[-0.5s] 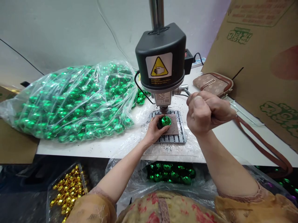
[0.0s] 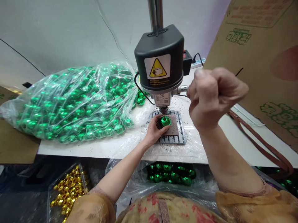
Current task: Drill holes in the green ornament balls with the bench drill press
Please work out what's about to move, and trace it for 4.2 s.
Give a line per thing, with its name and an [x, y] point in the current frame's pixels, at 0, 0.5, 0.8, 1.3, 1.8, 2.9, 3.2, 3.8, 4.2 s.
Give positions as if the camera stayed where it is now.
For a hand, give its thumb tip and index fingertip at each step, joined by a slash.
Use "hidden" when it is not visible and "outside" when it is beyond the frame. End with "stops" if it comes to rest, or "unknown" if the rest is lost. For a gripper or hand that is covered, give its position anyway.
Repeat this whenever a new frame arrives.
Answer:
green ornament ball: [165, 121] [163, 174] hidden hidden hidden hidden hidden hidden hidden
green ornament ball: hidden hidden [141, 101] [142, 103] [161, 120] [166, 122] [166, 121] [166, 122] [161, 142]
left hand: [169, 125]/[163, 116] [172, 190]/[171, 171] [142, 107]/[143, 104] [142, 99]/[140, 98] [163, 122]/[159, 115] [170, 127]/[164, 117] [170, 127]/[164, 117] [170, 127]/[164, 117] [167, 147]/[160, 136]
right hand: [197, 72]/[203, 101] [197, 54]/[207, 86] [197, 55]/[205, 89] [197, 55]/[207, 89] [201, 52]/[206, 88] [196, 89]/[202, 111] [196, 95]/[202, 115] [189, 105]/[200, 121] [197, 64]/[206, 95]

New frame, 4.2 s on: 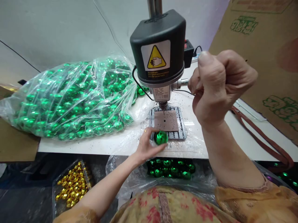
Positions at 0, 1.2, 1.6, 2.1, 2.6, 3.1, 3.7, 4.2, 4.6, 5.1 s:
green ornament ball: hidden [138, 93] [154, 118] [163, 117] [165, 118] [165, 118] [165, 118] [159, 171] hidden hidden
left hand: [166, 142]/[159, 132] [139, 91]/[137, 89] [154, 118]/[152, 111] [165, 121]/[163, 112] [168, 122]/[163, 112] [168, 122]/[163, 113] [168, 122]/[163, 113] [163, 179]/[164, 163] [136, 101]/[140, 100] [139, 107]/[143, 101]
right hand: [199, 51]/[208, 86] [199, 58]/[210, 94] [201, 58]/[209, 93] [203, 60]/[208, 92] [200, 73]/[206, 101] [195, 90]/[204, 111] [194, 83]/[203, 108] [199, 49]/[209, 85] [198, 51]/[208, 85] [200, 53]/[208, 89]

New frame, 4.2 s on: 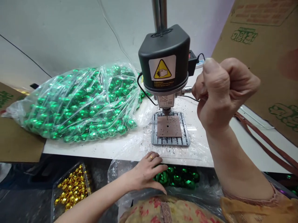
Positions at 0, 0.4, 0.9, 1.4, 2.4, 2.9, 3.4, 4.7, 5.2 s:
green ornament ball: hidden hidden [142, 107] [147, 112] [167, 122] [169, 122] [168, 122] [166, 159] hidden
left hand: [166, 187]/[168, 169] [140, 106]/[143, 105] [143, 112]/[146, 106] [151, 116]/[148, 107] [171, 127]/[165, 117] [173, 127]/[167, 117] [173, 128]/[167, 118] [171, 165]/[169, 153] [145, 112]/[147, 109]
right hand: [204, 62]/[213, 94] [203, 64]/[213, 95] [205, 66]/[213, 98] [205, 69]/[209, 99] [208, 69]/[211, 99] [207, 83]/[209, 110] [199, 98]/[208, 118] [204, 67]/[213, 97] [204, 72]/[213, 99]

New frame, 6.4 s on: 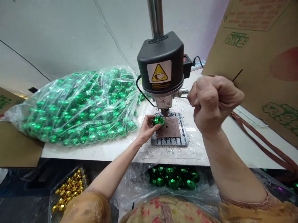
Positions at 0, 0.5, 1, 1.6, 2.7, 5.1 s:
green ornament ball: [158, 121] [163, 122] [167, 122] [167, 123] [167, 123] hidden
left hand: [161, 123]/[155, 117] [163, 123]/[161, 116] [171, 126]/[165, 118] [173, 127]/[165, 119] [172, 128]/[165, 119] [148, 104]/[142, 99]
right hand: [198, 80]/[206, 105] [200, 80]/[207, 106] [198, 81]/[204, 105] [196, 78]/[205, 104] [193, 102]/[203, 119] [196, 84]/[206, 110]

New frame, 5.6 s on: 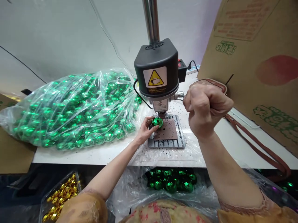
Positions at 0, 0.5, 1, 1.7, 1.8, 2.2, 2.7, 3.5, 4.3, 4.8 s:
drill press feed lever: [183, 97] [184, 97] [183, 94] [183, 94] [183, 96] [183, 99] [182, 99] [182, 98] [181, 97] [179, 93]
green ornament ball: [157, 123] [163, 125] [162, 125] [164, 126] [164, 126] [164, 125] [165, 125] [164, 125] hidden hidden
left hand: [159, 126]/[155, 119] [166, 130]/[161, 119] [166, 130]/[160, 121] [168, 130]/[162, 122] [168, 130]/[162, 122] [168, 130]/[162, 121] [168, 131]/[162, 121] [168, 130]/[162, 121] [149, 152]/[152, 148] unknown
right hand: [191, 88]/[198, 110] [191, 89]/[199, 109] [188, 64]/[196, 95] [189, 59]/[196, 92] [190, 71]/[194, 100] [192, 91]/[198, 114] [189, 100]/[198, 119] [190, 89]/[197, 112] [191, 74]/[199, 99] [190, 75]/[199, 103]

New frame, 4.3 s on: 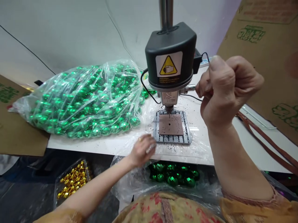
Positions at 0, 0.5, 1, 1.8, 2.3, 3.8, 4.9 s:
green ornament ball: hidden hidden [144, 94] [165, 120] [169, 121] [170, 122] [167, 136]
right hand: [212, 60]/[217, 91] [210, 61]/[215, 95] [209, 63]/[217, 94] [214, 62]/[216, 93] [210, 51]/[213, 88] [202, 95]/[211, 115] [207, 51]/[215, 83]

